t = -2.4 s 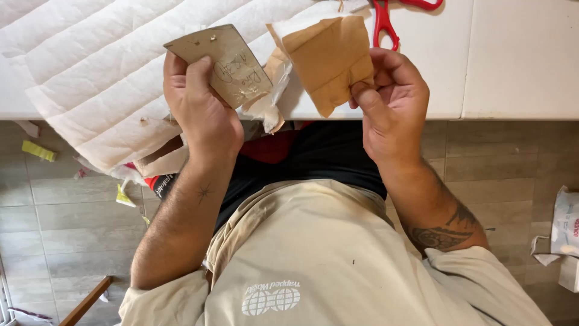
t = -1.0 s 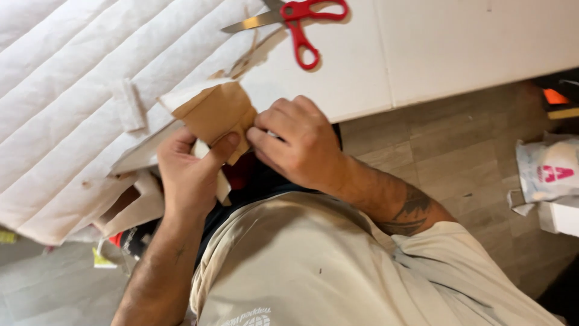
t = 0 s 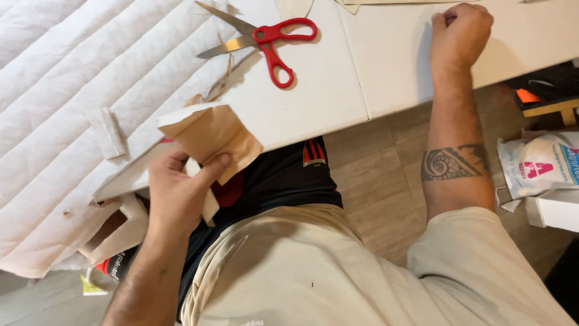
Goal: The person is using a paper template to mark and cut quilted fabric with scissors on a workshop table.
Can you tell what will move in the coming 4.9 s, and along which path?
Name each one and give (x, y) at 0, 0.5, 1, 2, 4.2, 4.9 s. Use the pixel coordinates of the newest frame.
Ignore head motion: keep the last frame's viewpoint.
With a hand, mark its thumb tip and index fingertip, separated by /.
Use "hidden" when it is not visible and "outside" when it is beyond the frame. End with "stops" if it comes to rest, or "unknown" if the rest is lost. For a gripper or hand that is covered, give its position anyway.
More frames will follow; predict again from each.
small paper template: (204, 195) (242, 203) (219, 205) (359, 52) (362, 59) (362, 59)
tan cut fabric piece: (213, 136) (326, 53) hidden hidden hidden hidden
red-handled scissors: (260, 36) (260, 36) (260, 36) (260, 36) (247, 41) (265, 66)
white quilted fabric: (77, 109) (77, 109) (77, 109) (46, 128) (117, 75) (93, 83)
white and tan fabric scrap strip: (188, 140) (188, 140) (188, 140) (188, 140) (188, 140) (86, 228)
left hand: (226, 158)/(218, 153) (270, 173)/(263, 155) (184, 160)/(217, 166) (148, 130)/(152, 120) outside (77, 227)/(70, 243)
right hand: (436, 16)/(436, 18) (339, 45)/(355, 46) unknown

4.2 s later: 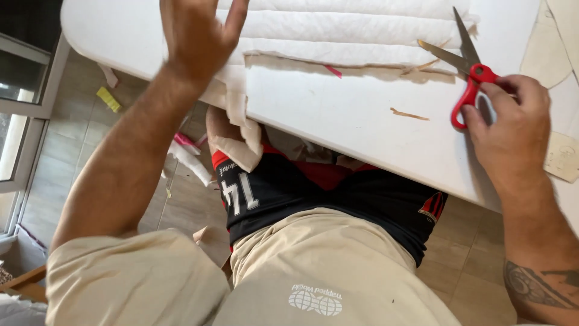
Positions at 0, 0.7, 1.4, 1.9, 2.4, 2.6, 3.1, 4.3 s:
red-handled scissors: (478, 72) (495, 103) (269, 151) (283, 179) (508, 130) outside outside outside
white quilted fabric: (335, 32) (314, 28) (302, 32) (298, 25) stops
large six-sided paper template: (567, 27) (567, 27) (567, 27) (567, 27) (567, 27) (567, 27) outside hidden
white and tan fabric scrap strip: (241, 136) (226, 135) (228, 173) (175, 166) hidden hidden hidden hidden
left hand: (231, 6)/(222, 24) (243, 127)/(232, 134) (237, 167)/(215, 177) (148, 173)/(152, 166) unknown
right hand: (466, 107)/(486, 82) (506, 155)/(478, 113) (274, 186)/(282, 162) (294, 217)/(297, 178) (514, 167)/(529, 136) outside outside outside

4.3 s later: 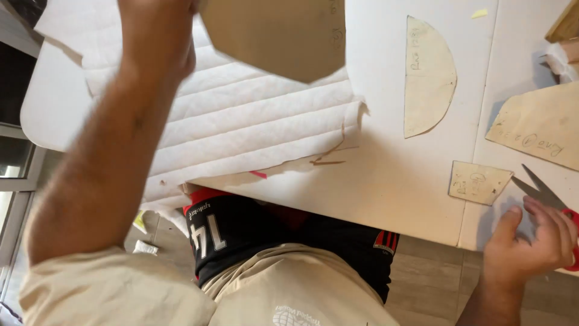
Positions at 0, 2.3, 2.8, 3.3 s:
white quilted fabric: (240, 118) hidden hidden (276, 53)
right hand: (523, 206)/(525, 203) (337, 154)/(344, 143) (338, 138)/(345, 127) (344, 151)/(349, 138)

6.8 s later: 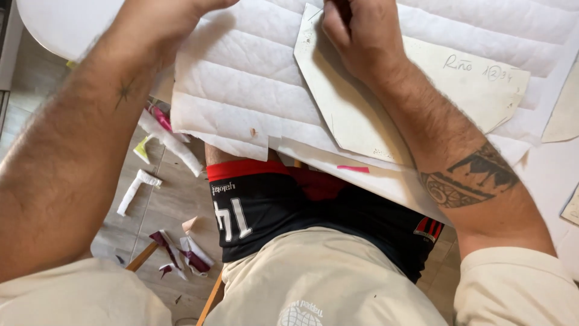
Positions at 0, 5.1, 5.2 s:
white quilted fabric: (271, 81) (320, 91) (320, 91)
large six-sided paper template: (407, 95) (423, 92) (423, 92)
left hand: outside (392, 151)/(402, 130) (394, 150)/(402, 130)

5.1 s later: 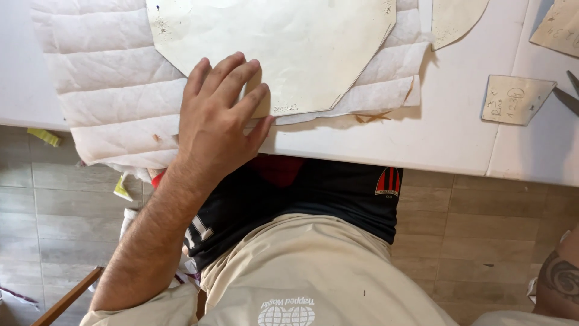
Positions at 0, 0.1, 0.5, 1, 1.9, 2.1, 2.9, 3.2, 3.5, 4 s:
white quilted fabric: (163, 77) (163, 77) (163, 77) (163, 77) (170, 88) (166, 86) (187, 83) (185, 82) stops
large six-sided paper template: (276, 41) (276, 41) (276, 41) (276, 41) (276, 41) (276, 41) (275, 54) stops
straight pin: hidden hidden hidden (376, 77) (299, 97) (302, 90) (300, 95) (300, 97) (293, 101) (296, 97)
left hand: (270, 112)/(263, 88) (272, 111)/(264, 88) (273, 107)/(263, 89) (274, 107)/(264, 91) (255, 145)/(216, 120) (241, 129)/(204, 115) (276, 100)/(277, 121) (276, 99)/(275, 134) (277, 100)/(275, 135) (280, 98)/(283, 113)

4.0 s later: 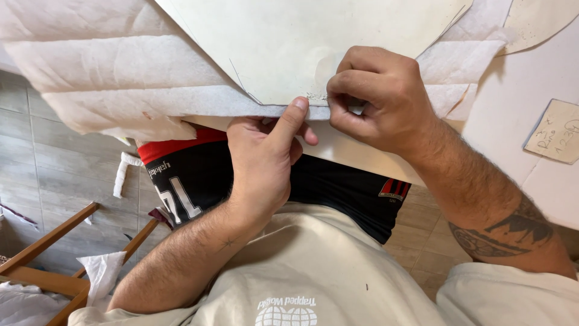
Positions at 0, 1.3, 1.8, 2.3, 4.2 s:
white quilted fabric: (185, 63) (186, 65) (453, 77) (453, 77) hidden
large six-sided paper template: (303, 32) (300, 36) (279, 13) (279, 13) hidden
left hand: (302, 98)/(302, 116) (298, 97)/(298, 117) (283, 135)/(278, 147) (291, 144)/(290, 152) outside
right hand: (333, 90)/(335, 98) (324, 91)/(329, 96) (391, 142)/(382, 140) outside (437, 29)/(462, 13)

